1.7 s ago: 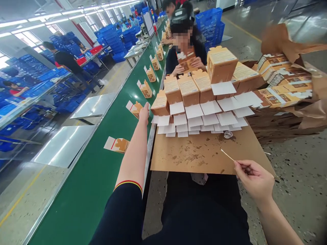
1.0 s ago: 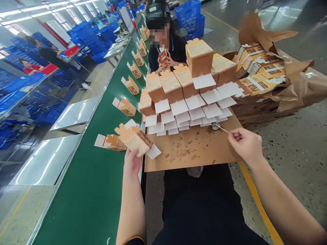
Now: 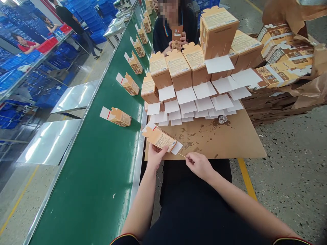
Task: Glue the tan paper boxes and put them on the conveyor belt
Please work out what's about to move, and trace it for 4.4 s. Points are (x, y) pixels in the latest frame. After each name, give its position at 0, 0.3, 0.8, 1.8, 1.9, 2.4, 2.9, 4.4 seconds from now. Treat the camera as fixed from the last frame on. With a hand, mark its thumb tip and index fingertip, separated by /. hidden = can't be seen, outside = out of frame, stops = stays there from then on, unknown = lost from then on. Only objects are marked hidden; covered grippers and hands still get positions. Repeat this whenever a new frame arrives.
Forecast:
thin wooden glue swab: (182, 155) (193, 146) (202, 147) (218, 141) (220, 142) (225, 141) (228, 121) (195, 148)
tan paper box: (161, 140) (166, 140) (153, 145) (130, 83) stops
tan paper box: hidden hidden (140, 101) (135, 101) (134, 101) (147, 139) (154, 141) (165, 143)
left hand: (167, 146)/(159, 139) (175, 150)/(162, 141) (160, 148)/(145, 145) (143, 110)/(138, 111) (138, 110)/(136, 111) (149, 164)/(152, 158) (151, 143)/(150, 140) (172, 148)/(156, 144)
right hand: (186, 157)/(188, 164) (198, 150)/(198, 154) (207, 151)/(208, 156) (222, 145)/(222, 148) (225, 146)/(224, 149) (232, 147)/(231, 149) (230, 125)/(231, 127) (200, 151)/(200, 156)

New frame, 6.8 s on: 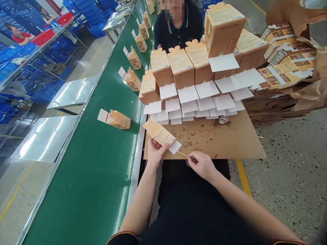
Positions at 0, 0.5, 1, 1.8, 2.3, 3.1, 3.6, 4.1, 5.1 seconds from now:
thin wooden glue swab: (183, 154) (194, 145) (198, 147) (220, 139) (232, 132) (189, 149) (192, 146) (206, 150) (220, 142)
tan paper box: (160, 134) (166, 140) (164, 142) (131, 73) stops
tan paper box: hidden hidden hidden hidden (137, 96) (160, 135) (163, 137) (174, 144) (125, 100)
left hand: (168, 143)/(158, 138) (176, 149)/(161, 141) (169, 148)/(158, 142) (123, 118)/(120, 117) (128, 99)/(133, 106) (166, 143)/(161, 136) (168, 144)/(161, 136) (178, 153)/(167, 143) (128, 145)/(117, 145)
right hand: (190, 156)/(189, 161) (199, 149)/(199, 154) (204, 151)/(205, 156) (224, 143)/(224, 146) (236, 137)/(235, 141) (197, 151)/(197, 155) (195, 150)/(195, 155) (211, 154)/(211, 159) (223, 147)/(224, 149)

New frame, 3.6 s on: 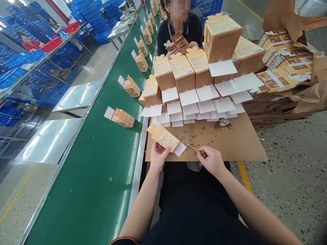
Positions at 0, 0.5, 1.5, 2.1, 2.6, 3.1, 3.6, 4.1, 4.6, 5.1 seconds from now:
thin wooden glue swab: (193, 148) (207, 152) (221, 144) (232, 143) (229, 124) (196, 148) (187, 150) (199, 152) (200, 152) (208, 145)
tan paper box: (165, 138) (176, 145) (130, 88) stops
tan paper box: hidden hidden (143, 100) (137, 99) (155, 141) (161, 138) (162, 139) (170, 143) (117, 149) (108, 143)
left hand: (170, 146)/(162, 138) (179, 155)/(168, 145) (130, 147)/(119, 147) (137, 104)/(136, 107) (163, 149)/(155, 138) (168, 145)/(159, 138) (172, 147)/(160, 138) (177, 151)/(162, 146) (134, 148)/(114, 152) (119, 151)/(105, 154)
right hand: (197, 152)/(197, 157) (212, 156)/(213, 161) (224, 148)/(225, 151) (236, 149)/(237, 152) (228, 126)/(233, 131) (202, 150)/(203, 154) (192, 153)/(192, 158) (205, 156)/(204, 161) (207, 156)/(206, 161) (213, 148)/(213, 153)

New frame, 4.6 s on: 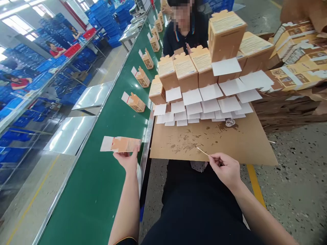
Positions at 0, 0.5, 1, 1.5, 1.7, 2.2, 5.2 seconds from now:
thin wooden glue swab: (203, 152) (212, 145) (220, 147) (235, 125) (235, 123) (185, 153) (236, 125)
tan paper box: (123, 144) (143, 67) stops
tan paper box: hidden hidden (150, 94) (123, 114) (155, 135) (160, 135) (132, 88)
left hand: (140, 145)/(122, 147) (126, 147)/(113, 149) (152, 92)/(150, 97) (135, 122)/(131, 118) (164, 143)/(158, 136) (172, 145)/(163, 137) (160, 142)/(154, 135)
right hand: (210, 156)/(209, 161) (217, 149)/(217, 153) (226, 153)/(225, 156) (238, 129)/(240, 132) (237, 126)/(240, 130) (191, 156)/(191, 161) (234, 126)/(238, 133)

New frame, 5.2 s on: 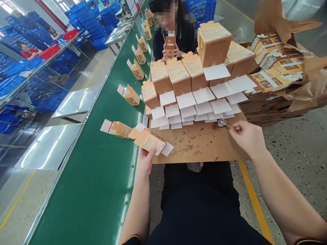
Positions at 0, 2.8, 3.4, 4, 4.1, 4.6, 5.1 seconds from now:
thin wooden glue swab: (227, 125) (229, 142) (225, 125) (176, 158) (180, 154) (191, 155) (191, 153)
tan paper box: (150, 141) (126, 119) stops
tan paper box: hidden hidden (143, 135) (156, 142) (156, 142) (162, 149) (114, 155)
right hand: (225, 126)/(229, 132) (233, 145)/(233, 148) (228, 127)/(231, 129) (181, 161)/(183, 166) (184, 157)/(186, 162) (195, 158)/(197, 163) (195, 156)/(197, 161)

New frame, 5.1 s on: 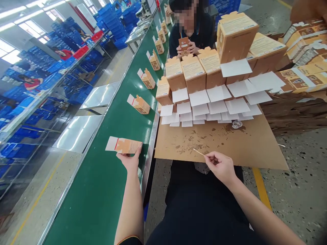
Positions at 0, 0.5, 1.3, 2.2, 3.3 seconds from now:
thin wooden glue swab: (199, 152) (213, 147) (238, 135) (191, 153) (204, 148)
tan paper box: (164, 92) (164, 92) (144, 102) (166, 138) (149, 142)
left hand: (142, 146)/(125, 149) (142, 147)/(132, 148) (144, 110)/(147, 109) (173, 145)/(166, 138) (162, 147)/(149, 140)
right hand: (203, 156)/(205, 162) (217, 150)/(219, 155) (241, 139)/(243, 143) (197, 158)/(198, 162) (209, 153)/(209, 157)

